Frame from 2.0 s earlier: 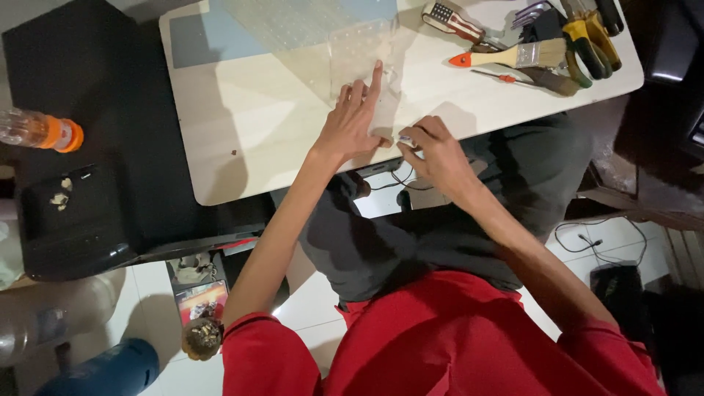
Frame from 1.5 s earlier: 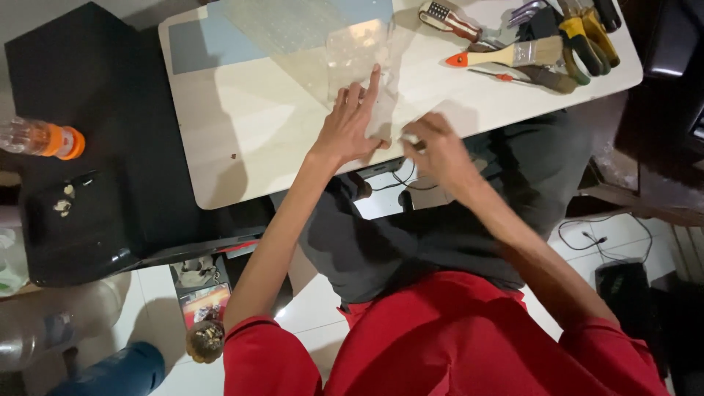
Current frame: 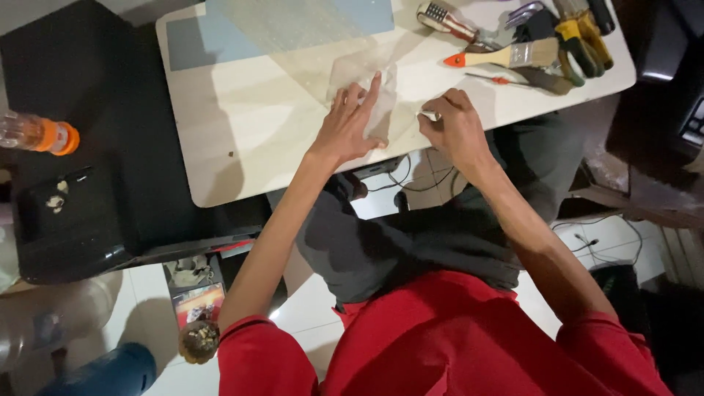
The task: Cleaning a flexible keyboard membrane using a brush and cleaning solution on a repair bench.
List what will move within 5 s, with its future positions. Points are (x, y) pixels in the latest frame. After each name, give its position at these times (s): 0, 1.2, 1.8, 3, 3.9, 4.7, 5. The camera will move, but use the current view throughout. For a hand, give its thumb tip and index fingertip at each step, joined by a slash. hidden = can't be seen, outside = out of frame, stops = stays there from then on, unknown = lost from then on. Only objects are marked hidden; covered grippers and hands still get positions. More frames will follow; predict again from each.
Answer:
clear flexible keyboard membrane: (334, 63) (333, 59) (323, 56) stops
wooden paintbrush with orange tip: (503, 56) (503, 56) (499, 58) (400, 87) (425, 139) (431, 134) (445, 74)
small white eraser: (429, 114) (457, 99) stops
left hand: (384, 145)/(378, 76) (385, 147)/(369, 73) (342, 113)/(328, 70) (338, 117)/(329, 69) (350, 113)/(330, 71) stops
right hand: (425, 118)/(426, 110) (452, 102)/(451, 92) (501, 66)/(501, 46) (401, 97)/(395, 89) (421, 152)/(415, 135) (432, 144)/(421, 129) (436, 86)/(431, 74)

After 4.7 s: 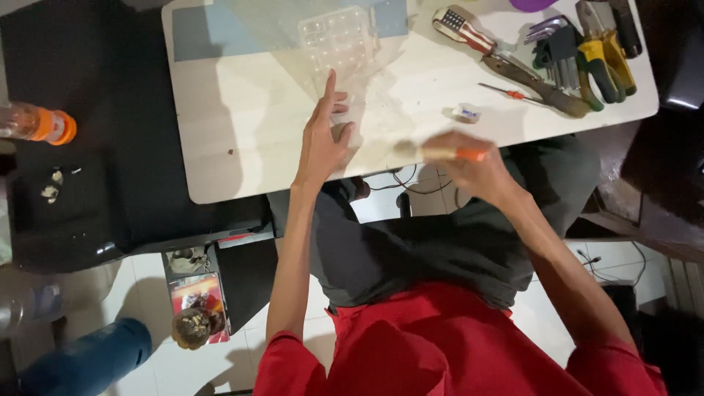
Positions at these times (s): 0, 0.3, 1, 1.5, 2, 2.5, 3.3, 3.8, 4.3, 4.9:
wooden paintbrush with orange tip: (438, 152) (458, 90) (396, 126) (384, 113) (377, 140) (394, 145) (427, 108) (445, 116) (426, 170) (488, 122)
left hand: (350, 125)/(330, 76) (352, 125)/(333, 77) (342, 122)/(331, 74) (340, 126)/(333, 73) (341, 126)/(327, 73) (341, 125)/(331, 73) (342, 122)/(332, 73) (342, 123)/(329, 72) (343, 117)/(330, 69) (338, 96)/(309, 63)
right hand: (438, 159)/(427, 145) (448, 100)/(443, 88) (396, 138)/(385, 130) (384, 127)/(374, 115) (380, 151)/(365, 143) (389, 160)/(378, 153) (426, 121)/(415, 112) (440, 128)/(431, 115) (417, 180)/(407, 172) (472, 121)/(473, 106)

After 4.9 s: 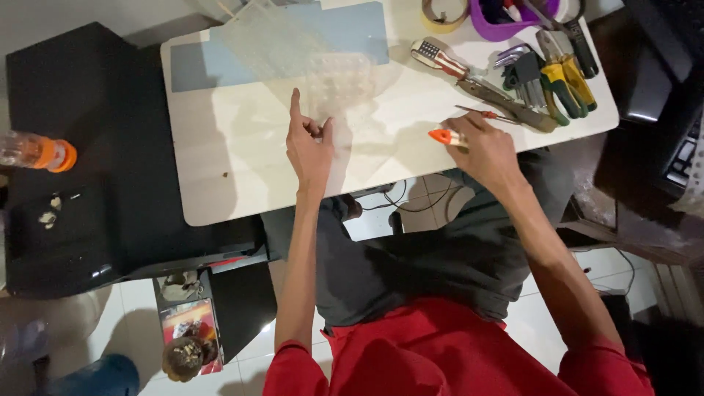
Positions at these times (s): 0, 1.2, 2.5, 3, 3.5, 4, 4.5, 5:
clear flexible keyboard membrane: (313, 75) (275, 70) (326, 98) stops
wooden paintbrush with orange tip: (464, 141) (409, 109) (384, 162) (378, 152) (394, 155) (421, 183) (408, 163) (378, 178)
left hand: (325, 122)/(297, 94) (278, 108)/(275, 114) (337, 127)/(332, 138) stops
right hand: (450, 140)/(449, 126) (391, 112)/(389, 99) (370, 163)/(360, 148) (358, 162)/(349, 150) (381, 163)/(370, 155) (404, 196)/(396, 192) (387, 183)/(381, 179) (362, 197)/(359, 194)

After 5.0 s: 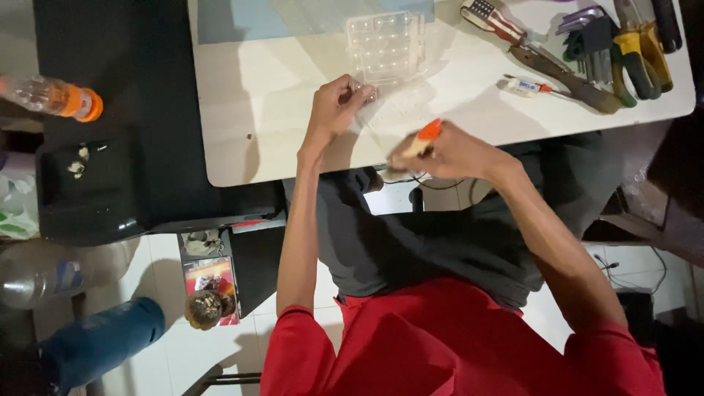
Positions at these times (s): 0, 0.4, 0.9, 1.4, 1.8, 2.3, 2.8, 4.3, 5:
clear flexible keyboard membrane: (363, 57) (361, 57) (367, 56) (362, 72) (360, 78) (365, 95) (370, 101) (380, 98) (397, 105)
wooden paintbrush with orange tip: (414, 150) (399, 170) (499, 98) (491, 96) (498, 97) stops
left hand: (375, 85)/(363, 103) (370, 87)/(353, 105) (370, 93)/(364, 105) (369, 102)/(366, 120) (355, 104)/(360, 116) (348, 133)/(351, 140) (350, 134)/(349, 130) (434, 173)/(398, 122) (412, 85)/(410, 130)
right hand: (394, 169)/(390, 166) (388, 183)/(380, 172) (491, 108)/(496, 91) (484, 106)/(479, 99) (441, 130)/(442, 123) (456, 117)/(452, 105) (464, 132)/(466, 102) (438, 111)/(426, 111) (444, 72)/(440, 93)

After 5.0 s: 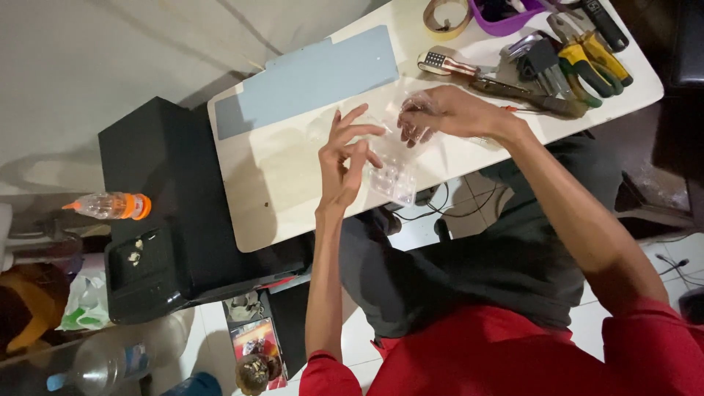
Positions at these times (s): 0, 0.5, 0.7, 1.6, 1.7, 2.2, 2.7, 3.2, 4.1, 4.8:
clear flexible keyboard membrane: (368, 154) (372, 153) (373, 151) (354, 170) (354, 171) (348, 182) (350, 186) (349, 192) (346, 194) (340, 195)
wooden paintbrush with orange tip: (468, 124) (468, 124) (468, 124) (468, 124) (468, 124) (468, 124) (468, 124) (468, 124) (468, 124) (469, 107)
left hand: (369, 138)/(381, 172) (384, 119)/(375, 125) (388, 127)/(377, 114) (374, 135)/(381, 100) (374, 137)/(382, 101) (375, 141)/(383, 116) (378, 148)/(404, 151) (399, 156)/(392, 158) (393, 161)/(404, 135) (389, 158)/(402, 138)
right hand: (398, 120)/(403, 136) (398, 113)/(398, 118) (395, 109)/(398, 113) (425, 109)/(422, 78) (428, 111)/(428, 80) (440, 128)/(435, 107) (437, 127)/(429, 115) (442, 120)/(430, 109) (491, 97)/(479, 83) (455, 118)/(441, 98)

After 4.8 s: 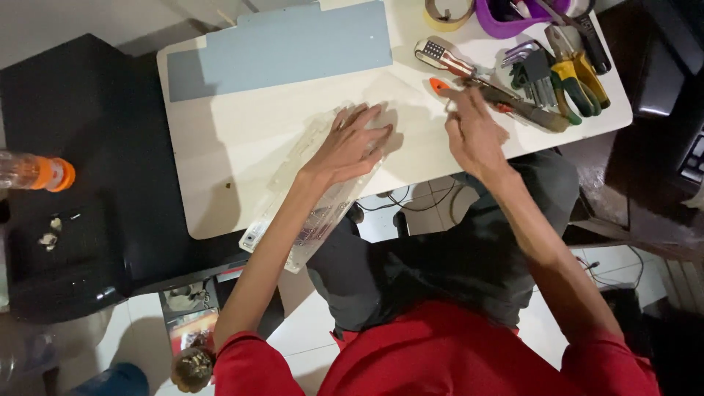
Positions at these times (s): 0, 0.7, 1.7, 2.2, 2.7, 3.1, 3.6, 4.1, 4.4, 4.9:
small white eraser: hidden (403, 139) (401, 139) (393, 146) (394, 139) (388, 155) (388, 152) (397, 143) (387, 153) (396, 146)
left hand: (380, 150)/(394, 130) (377, 160)/(384, 141) (379, 161)/(392, 131) (384, 173)/(390, 137) (380, 169)/(391, 135) (375, 171)/(391, 134) (377, 172)/(384, 142) stops
right hand: (451, 117)/(440, 93) (401, 146)/(401, 125) (401, 146)/(395, 134) (392, 154)/(387, 144) (396, 149)/(392, 137) (387, 160)/(386, 150) (385, 156)/(386, 148) (393, 148)/(394, 139) (383, 159)/(383, 150) (391, 152)/(393, 144)

